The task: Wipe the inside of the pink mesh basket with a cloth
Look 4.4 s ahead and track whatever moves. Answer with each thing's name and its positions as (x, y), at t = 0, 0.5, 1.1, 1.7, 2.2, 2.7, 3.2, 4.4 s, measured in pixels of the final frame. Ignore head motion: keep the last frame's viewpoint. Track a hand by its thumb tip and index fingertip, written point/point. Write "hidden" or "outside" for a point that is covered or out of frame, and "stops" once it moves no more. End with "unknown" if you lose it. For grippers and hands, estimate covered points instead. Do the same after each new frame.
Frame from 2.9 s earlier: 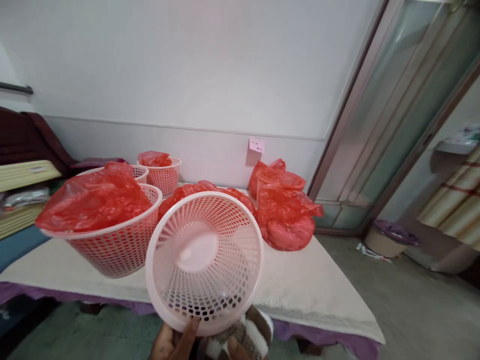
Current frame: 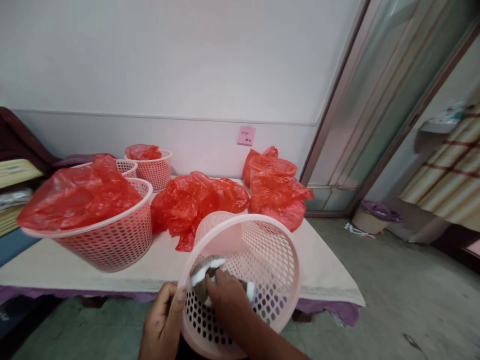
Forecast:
pink mesh basket: (238, 280) (236, 279) (235, 273) (232, 287) (236, 288) (231, 278) (232, 280) (228, 277)
brown and white striped cloth: (214, 279) (214, 280) (230, 306) (218, 290) (214, 280) (231, 314) (194, 295) (220, 316)
left hand: (184, 292)/(183, 310) (182, 278)/(179, 293) (187, 248)/(180, 264) (171, 274)/(168, 293) (183, 275)/(179, 290) (184, 244)/(178, 260) (180, 271)/(178, 279) (193, 244)/(190, 252)
right hand: (213, 291)/(207, 284) (215, 293)/(209, 288) (213, 326)/(210, 311) (216, 304)/(212, 300) (215, 291)/(211, 286) (215, 333)/(213, 325) (191, 323)/(186, 304) (208, 338)/(204, 320)

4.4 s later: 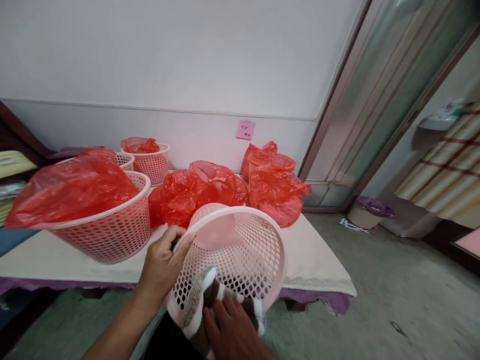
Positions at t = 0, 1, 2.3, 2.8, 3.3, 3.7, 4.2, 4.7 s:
pink mesh basket: (225, 268) (220, 261) (202, 268) (218, 250) (219, 273) (221, 274) (217, 268) (224, 259)
brown and white striped cloth: (217, 305) (187, 286) (209, 296) (195, 275) (228, 262) (225, 256) (201, 295) (202, 286)
left hand: (191, 236)/(187, 244) (175, 263)/(170, 276) (169, 220)/(161, 230) (176, 253)/(172, 249) (180, 248)/(182, 238) (185, 249)/(189, 239) (179, 234)/(183, 227) (183, 235)/(181, 230)
right hand: (206, 326)/(202, 309) (179, 315)/(176, 288) (192, 347)/(196, 314) (178, 316)/(182, 285) (232, 260)/(229, 260) (222, 244)/(222, 240) (195, 326)/(193, 315) (190, 322)/(187, 291)

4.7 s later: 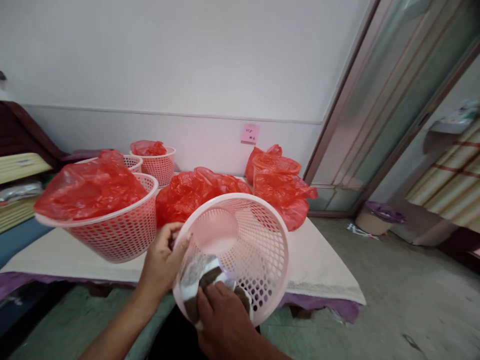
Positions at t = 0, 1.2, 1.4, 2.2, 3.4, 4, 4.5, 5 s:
pink mesh basket: (231, 260) (247, 278) (244, 278) (235, 271) (211, 284) (201, 286) (209, 286) (213, 288)
brown and white striped cloth: (209, 286) (237, 265) (226, 283) (215, 301) (235, 252) (202, 280) (206, 322) (240, 265)
left hand: (192, 235)/(189, 230) (214, 257)/(219, 242) (206, 250)/(210, 237) (199, 238)/(200, 238) (183, 244)/(189, 230) (179, 248)/(188, 240) (180, 248)/(186, 235) (186, 248)/(193, 237)
right hand: (197, 322)/(194, 291) (232, 253)/(232, 249) (221, 278)/(218, 280) (192, 341)/(196, 295) (242, 250)/(237, 243) (200, 291)/(195, 283) (221, 328)/(202, 320) (244, 272)/(239, 266)

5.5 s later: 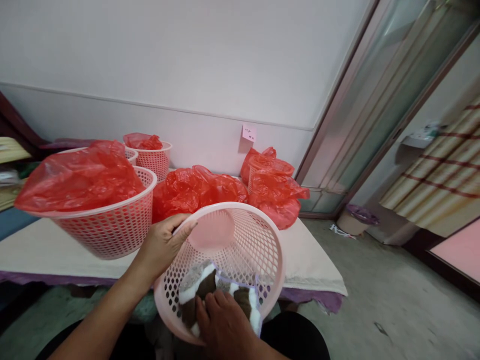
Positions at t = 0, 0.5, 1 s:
pink mesh basket: (219, 269) (235, 261) (227, 281)
brown and white striped cloth: (215, 297) (196, 280) (233, 264)
left hand: (196, 222)/(198, 224) (189, 260)/(191, 244) (196, 246)/(201, 230)
right hand: (199, 337)/(195, 299) (178, 326)/(186, 272) (240, 259)/(234, 257)

